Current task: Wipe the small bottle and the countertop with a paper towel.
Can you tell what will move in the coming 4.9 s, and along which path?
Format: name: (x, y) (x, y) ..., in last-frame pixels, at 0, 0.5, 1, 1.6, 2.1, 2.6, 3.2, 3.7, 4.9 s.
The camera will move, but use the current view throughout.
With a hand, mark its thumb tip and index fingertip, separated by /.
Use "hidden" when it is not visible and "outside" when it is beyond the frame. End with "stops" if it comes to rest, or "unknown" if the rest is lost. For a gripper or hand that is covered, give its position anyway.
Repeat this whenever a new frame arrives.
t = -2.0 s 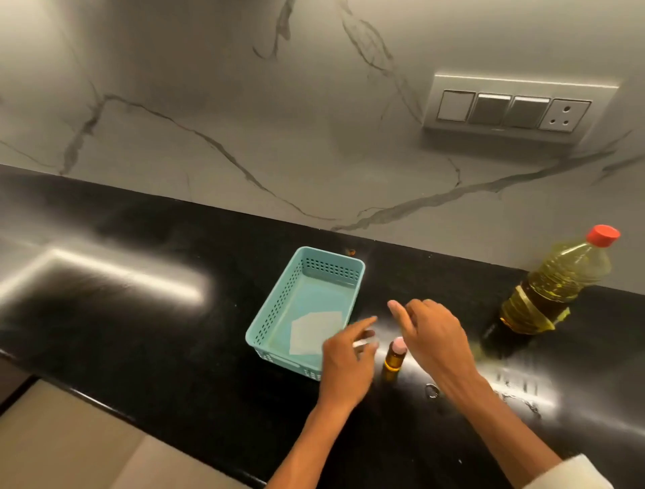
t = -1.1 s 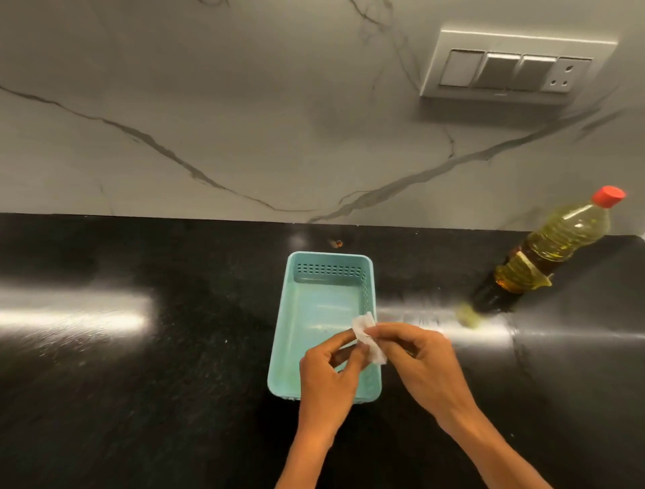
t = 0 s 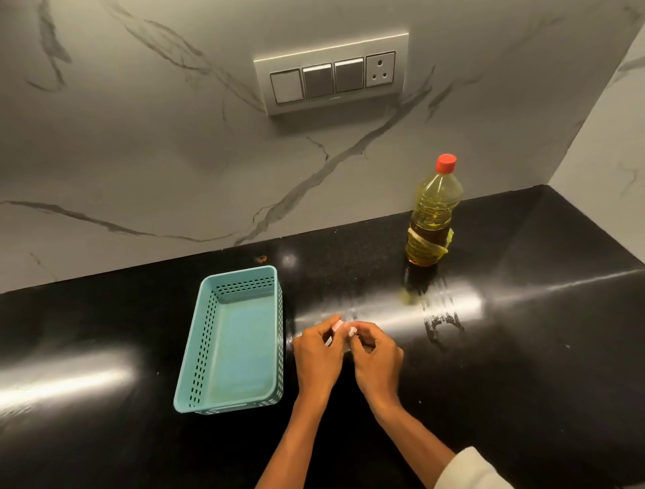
white paper towel: (352, 332) (348, 335) (352, 330) (348, 345) (348, 337) (352, 340) (356, 343) hidden (350, 322)
right hand: (350, 329)/(347, 326) (346, 331)/(341, 326) (352, 334)/(354, 328) (348, 335)/(345, 329) (352, 337)/(353, 328) (343, 323)/(337, 319) (357, 340)/(357, 338) (352, 334)/(343, 332) (349, 330)/(348, 326)

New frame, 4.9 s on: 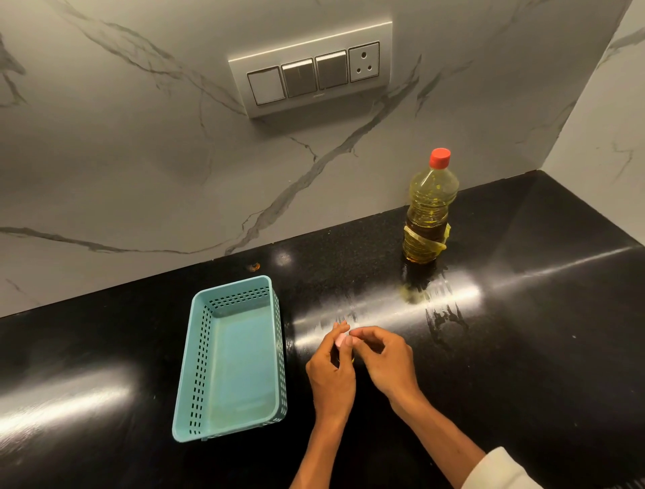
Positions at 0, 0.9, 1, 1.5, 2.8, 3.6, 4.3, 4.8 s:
white paper towel: (352, 331) (352, 351) (354, 352) hidden (360, 350) (356, 353) (354, 355) hidden
right hand: (352, 339)/(350, 334) (354, 346)/(348, 341) (355, 347)/(350, 341) (349, 338)/(343, 334) (360, 341)/(353, 336) (346, 340)/(337, 344) (354, 347)/(347, 344) (348, 345)/(343, 344)

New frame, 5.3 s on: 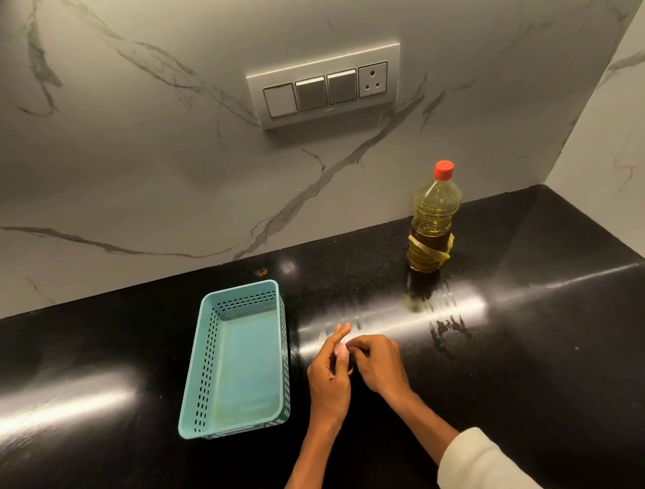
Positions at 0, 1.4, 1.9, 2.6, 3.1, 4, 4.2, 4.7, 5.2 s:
white paper towel: hidden hidden hidden hidden hidden hidden hidden (342, 374) (348, 361)
small oil bottle with pink cap: (343, 357) (341, 360) (342, 362) (340, 361) (339, 361) (338, 363) (338, 365) (331, 369) (319, 352)
left hand: (343, 344)/(349, 326) (341, 350)/(350, 332) (342, 352)/(355, 335) (343, 350)/(348, 327) (341, 347)/(343, 323) (342, 355)/(339, 333) (349, 365)/(327, 333) (339, 371)/(340, 365) (329, 352)/(323, 350)
right hand: (349, 344)/(342, 344) (350, 349)/(342, 342) (351, 349)/(337, 346) (349, 350)/(339, 350) (346, 349)/(337, 351) (345, 350)/(339, 346) (347, 352)/(342, 348) (347, 369)/(343, 360) (346, 365)/(343, 356)

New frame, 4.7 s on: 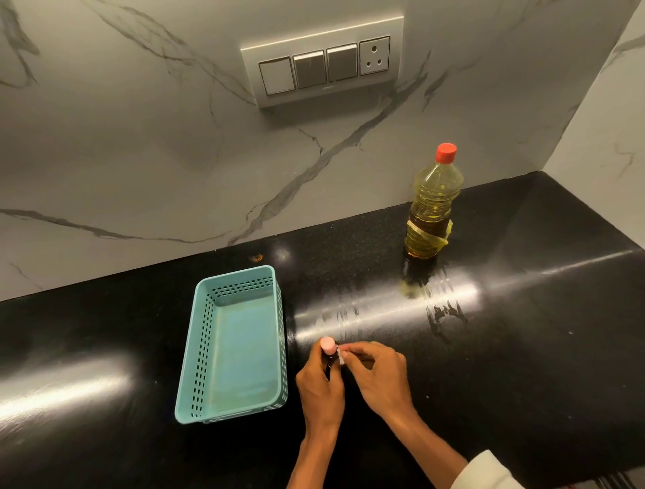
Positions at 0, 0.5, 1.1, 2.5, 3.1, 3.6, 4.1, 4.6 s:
white paper towel: (341, 358) (346, 346) (402, 370) (481, 311) (474, 323) (480, 317) (473, 309) hidden
small oil bottle with pink cap: (330, 354) (317, 337) (331, 259) (343, 245) stops
left hand: (338, 356)/(338, 350) (328, 337)/(322, 334) (348, 259)/(339, 254) (340, 408)/(325, 382) (333, 406)/(321, 381) (331, 405)/(321, 381) (331, 404)/(321, 379) (335, 407)/(326, 382)
right hand: (345, 353)/(341, 345) (344, 350)/(341, 340) (409, 376)/(404, 365) (471, 315)/(475, 322) (464, 330)/(465, 334) (486, 315)/(485, 314) (476, 311)/(474, 312) (445, 303)/(442, 308)

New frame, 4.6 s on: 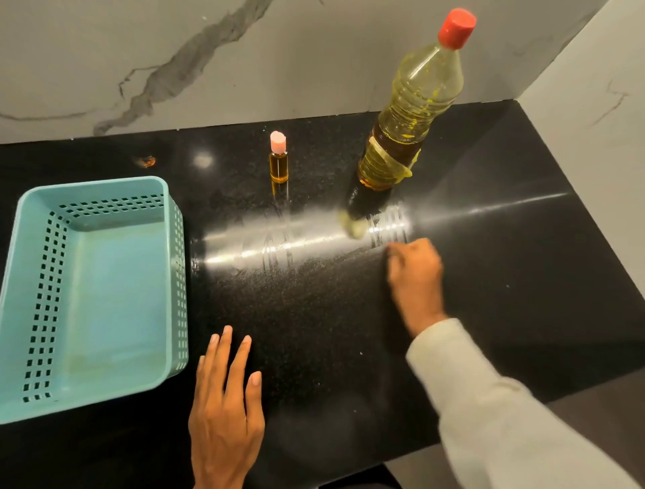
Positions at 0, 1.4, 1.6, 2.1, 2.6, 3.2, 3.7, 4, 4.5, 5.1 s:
white paper towel: hidden hidden hidden hidden (370, 206) (392, 212) (359, 219) hidden hidden hidden
left hand: (252, 372)/(243, 339) (256, 329)/(241, 301) (255, 328)/(241, 302) (257, 328)/(242, 303) (258, 328)/(242, 302) (257, 328)/(236, 296) (235, 340)/(225, 293) (230, 348)/(216, 293) (233, 353)/(212, 290) (234, 353)/(216, 289)
right hand: (398, 250)/(392, 254) (321, 251)/(321, 254) (336, 244)/(331, 243) (320, 228)/(313, 227) (374, 203)/(371, 198) (398, 215)/(396, 217) (357, 219)/(355, 218) (227, 276)/(232, 278) (223, 259)/(231, 263) (277, 210)/(275, 208)

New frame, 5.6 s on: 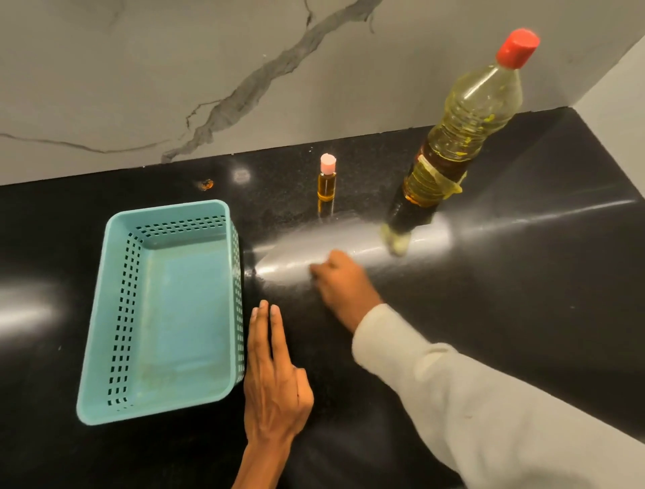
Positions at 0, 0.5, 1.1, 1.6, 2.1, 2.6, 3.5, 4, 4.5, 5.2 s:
white paper towel: hidden hidden hidden hidden hidden (335, 401) hidden hidden (462, 369) (570, 423)
left hand: (287, 367)/(269, 306) (291, 353)/(267, 310) (289, 354)/(279, 313) (299, 348)/(280, 309) (287, 350)/(281, 312) (294, 353)/(287, 313) (296, 354)/(287, 314) (300, 358)/(286, 316) (453, 376)/(456, 347) (562, 428)/(575, 418)
right hand: (325, 271)/(318, 266) (309, 321)/(309, 327) (339, 317)/(342, 326) (513, 278)/(507, 281) (430, 311)/(433, 309) (325, 402)/(339, 424) (516, 327)/(511, 326) (374, 399)/(365, 391) (476, 383)/(456, 352) (581, 435)/(545, 409)

